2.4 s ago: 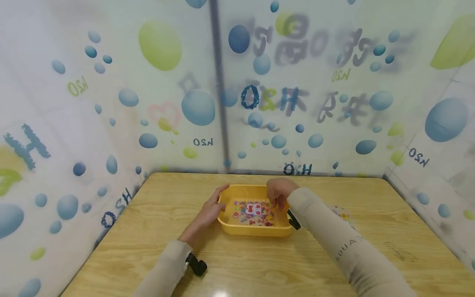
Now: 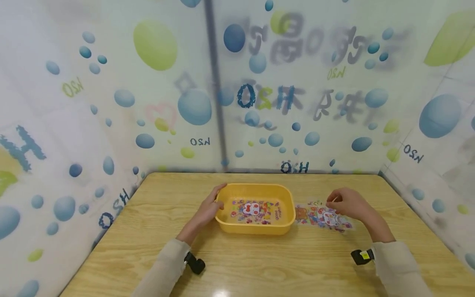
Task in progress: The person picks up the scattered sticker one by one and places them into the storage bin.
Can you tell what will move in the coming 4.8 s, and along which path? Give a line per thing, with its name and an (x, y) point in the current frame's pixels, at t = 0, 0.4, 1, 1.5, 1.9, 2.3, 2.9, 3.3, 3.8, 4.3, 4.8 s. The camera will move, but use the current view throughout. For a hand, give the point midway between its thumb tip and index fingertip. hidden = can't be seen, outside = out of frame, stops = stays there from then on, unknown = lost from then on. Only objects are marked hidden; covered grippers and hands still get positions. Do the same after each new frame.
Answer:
clear sticker sheet with brown bear and white cat: (321, 215) (321, 215) (321, 215) (321, 215) (321, 215) (321, 215) (320, 212) (320, 214) (321, 209) (323, 190) (298, 189)
right hand: (323, 206) (332, 212) (331, 213) (332, 214) (335, 218) (335, 219) (334, 218) (336, 213) (335, 201) (340, 185) (316, 184)

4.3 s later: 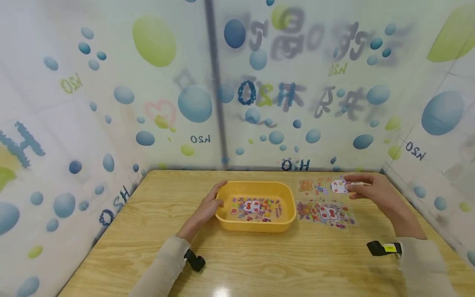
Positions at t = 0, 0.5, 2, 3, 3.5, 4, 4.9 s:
clear sticker sheet with brown bear and white cat: (324, 187) (299, 187) (248, 202) (253, 206) stops
right hand: (341, 183) (316, 182) (257, 184) (268, 193) (269, 194) (267, 197) (266, 201)

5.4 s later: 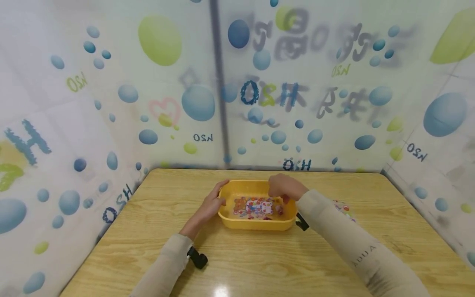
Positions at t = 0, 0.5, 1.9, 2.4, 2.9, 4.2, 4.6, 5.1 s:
right hand: (270, 195) (289, 189) (338, 213) (338, 214) (339, 215) (340, 211) (339, 213) (340, 205)

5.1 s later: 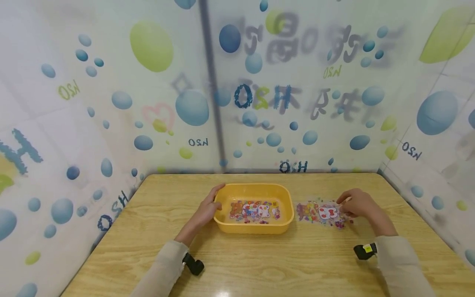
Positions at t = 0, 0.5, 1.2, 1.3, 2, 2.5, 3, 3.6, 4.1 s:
clear sticker sheet with red-bowed white character: (321, 212) (322, 209) (322, 202) (322, 201) (322, 186) (309, 187) (286, 189) (256, 196) (249, 203)
right hand: (336, 207) (338, 199) (340, 190) (340, 189) (342, 178) (328, 179) (304, 180) (265, 183) (253, 186)

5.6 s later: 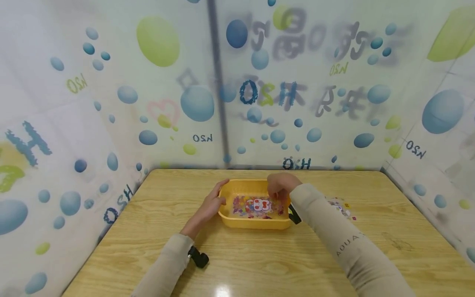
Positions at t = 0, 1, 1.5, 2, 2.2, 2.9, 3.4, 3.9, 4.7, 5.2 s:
right hand: (269, 196) (271, 201) (283, 189) (309, 194) (316, 197) (338, 203) (338, 209) (341, 213) (342, 208) (345, 204)

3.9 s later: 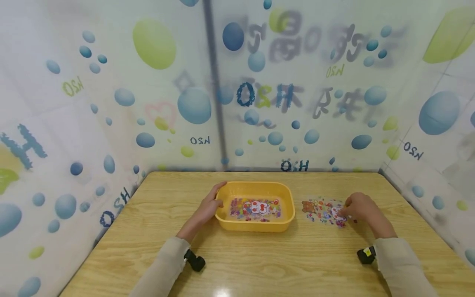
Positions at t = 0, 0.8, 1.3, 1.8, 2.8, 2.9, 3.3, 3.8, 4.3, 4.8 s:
clear sticker sheet with brown bear and white cat: (327, 210) (327, 210) (326, 211) (328, 205) (328, 191) (327, 190) (323, 187) (311, 188) (295, 189) (281, 192)
right hand: (339, 215) (340, 210) (343, 206) (344, 203) (344, 188) (344, 187) (342, 184) (330, 184) (311, 184) (295, 185)

